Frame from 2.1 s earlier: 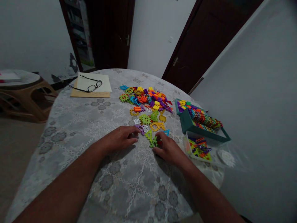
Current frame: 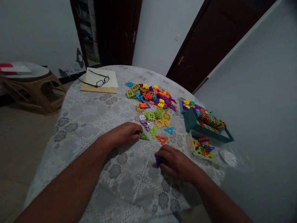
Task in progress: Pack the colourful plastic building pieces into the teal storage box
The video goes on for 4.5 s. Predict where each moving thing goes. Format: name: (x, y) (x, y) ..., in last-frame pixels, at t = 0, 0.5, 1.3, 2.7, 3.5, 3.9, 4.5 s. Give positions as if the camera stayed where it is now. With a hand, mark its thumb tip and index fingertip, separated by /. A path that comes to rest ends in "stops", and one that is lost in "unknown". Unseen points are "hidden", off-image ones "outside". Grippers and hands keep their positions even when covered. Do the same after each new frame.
dark purple triangle piece: (158, 160) (149, 146) (149, 141) (145, 137) (144, 138) hidden hidden
orange triangle piece: (162, 140) (162, 140) hidden (161, 138) (149, 142) (145, 138) (143, 136)
right hand: (162, 164)/(155, 159) (153, 151)/(149, 148) (155, 143)/(152, 143) (167, 145)/(164, 144) (157, 146)/(153, 146) (151, 142)/(150, 142) (169, 138)/(168, 136)

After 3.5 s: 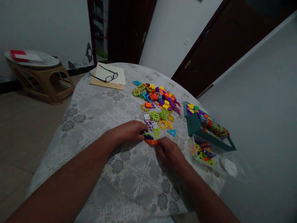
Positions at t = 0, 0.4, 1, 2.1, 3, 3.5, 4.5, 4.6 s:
orange triangle piece: (152, 142) (149, 137) (148, 135) hidden hidden hidden hidden hidden
blue triangle piece: (172, 133) (172, 133) (171, 136) (149, 137) (149, 137) (148, 137) hidden hidden
lime triangle piece: (157, 133) (157, 133) (157, 133) (155, 131) (169, 141) (148, 141) (146, 137) (146, 137)
right hand: (160, 147)/(156, 146) (155, 142)/(153, 142) (172, 140)/(171, 138) (156, 135)/(153, 133) (175, 145)/(170, 141) (153, 142)/(149, 142) (152, 126)/(153, 126) (154, 126)/(155, 127)

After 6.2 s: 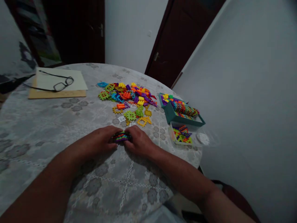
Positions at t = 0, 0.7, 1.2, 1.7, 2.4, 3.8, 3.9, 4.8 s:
stack of triangle pieces: (122, 137) (149, 133) (179, 127) (182, 132) stops
yellow ring gear: (142, 122) (142, 122) (142, 122) (142, 122) (141, 122) (133, 131) (133, 133) (131, 134)
yellow triangle piece: (148, 121) (148, 121) (148, 121) (148, 121) hidden (143, 122) (143, 125) hidden
right hand: (126, 142)/(124, 135) (150, 137)/(151, 131) (181, 127)/(184, 126) (184, 124)/(182, 122) (142, 123)/(142, 117) (145, 125)/(144, 123) (144, 127)/(144, 124) (149, 121)/(148, 116)

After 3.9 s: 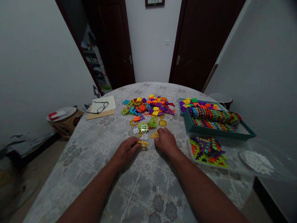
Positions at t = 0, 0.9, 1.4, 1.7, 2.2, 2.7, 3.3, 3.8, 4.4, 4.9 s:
yellow triangle piece: (155, 136) hidden hidden hidden (163, 146) stops
yellow gear with square hole: (162, 123) (162, 123) (157, 130) (153, 135) (142, 141) (140, 141) (142, 142) (142, 143) hidden hidden
green gear piece: (152, 125) (152, 125) (152, 125) (152, 125) (152, 125) (152, 125) (152, 124) (150, 127) (140, 139) (141, 140)
left hand: (140, 144)/(142, 145) (138, 144)/(140, 143) (138, 142)/(141, 144) (139, 143)/(142, 144) (138, 146)/(142, 143) (137, 145)/(140, 139) (138, 146)/(139, 144) (138, 147)/(139, 146) (136, 146)/(138, 139) (137, 146)/(137, 144)
right hand: (158, 138)/(158, 134) (163, 132)/(162, 126) (160, 135)/(160, 134) (152, 136)/(149, 134) (148, 139)/(142, 136) (146, 142)/(138, 138) (153, 125)/(151, 118) (154, 128)/(152, 124) (145, 142)/(142, 141) (150, 134)/(146, 129)

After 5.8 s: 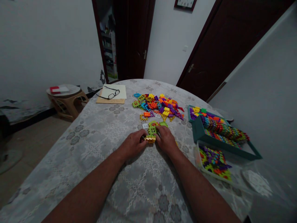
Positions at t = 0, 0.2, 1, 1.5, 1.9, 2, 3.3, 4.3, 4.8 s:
yellow ring gear: (150, 141) (150, 140) (145, 139) (147, 140) (147, 142) (147, 142) (145, 139) (149, 133) (217, 121)
green gear piece: (152, 131) (152, 130) (147, 135) (146, 137) (147, 137) (147, 137) (145, 135) (150, 131) hidden
left hand: (146, 142)/(147, 140) (146, 142)/(147, 140) (141, 140)/(145, 131) (143, 141)/(146, 136) (143, 142)/(147, 138) (143, 142)/(147, 138) (141, 138)/(146, 129) (144, 134)/(145, 125) (144, 133)/(144, 128)
right hand: (156, 134)/(154, 127) (156, 134)/(155, 127) (154, 140)/(152, 141) (159, 133)/(154, 125) (159, 131)/(157, 129) (160, 131)/(158, 128) (154, 139)/(149, 134) (149, 136)/(149, 130) (216, 121)/(219, 119)

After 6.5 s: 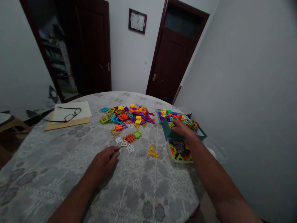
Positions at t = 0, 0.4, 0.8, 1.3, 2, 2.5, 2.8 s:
right hand: (172, 129)/(170, 124) (174, 130)/(172, 122) (175, 129)/(173, 121) (181, 127)/(177, 120) (132, 141)/(132, 131) (136, 139)/(136, 142) (137, 135)/(138, 140)

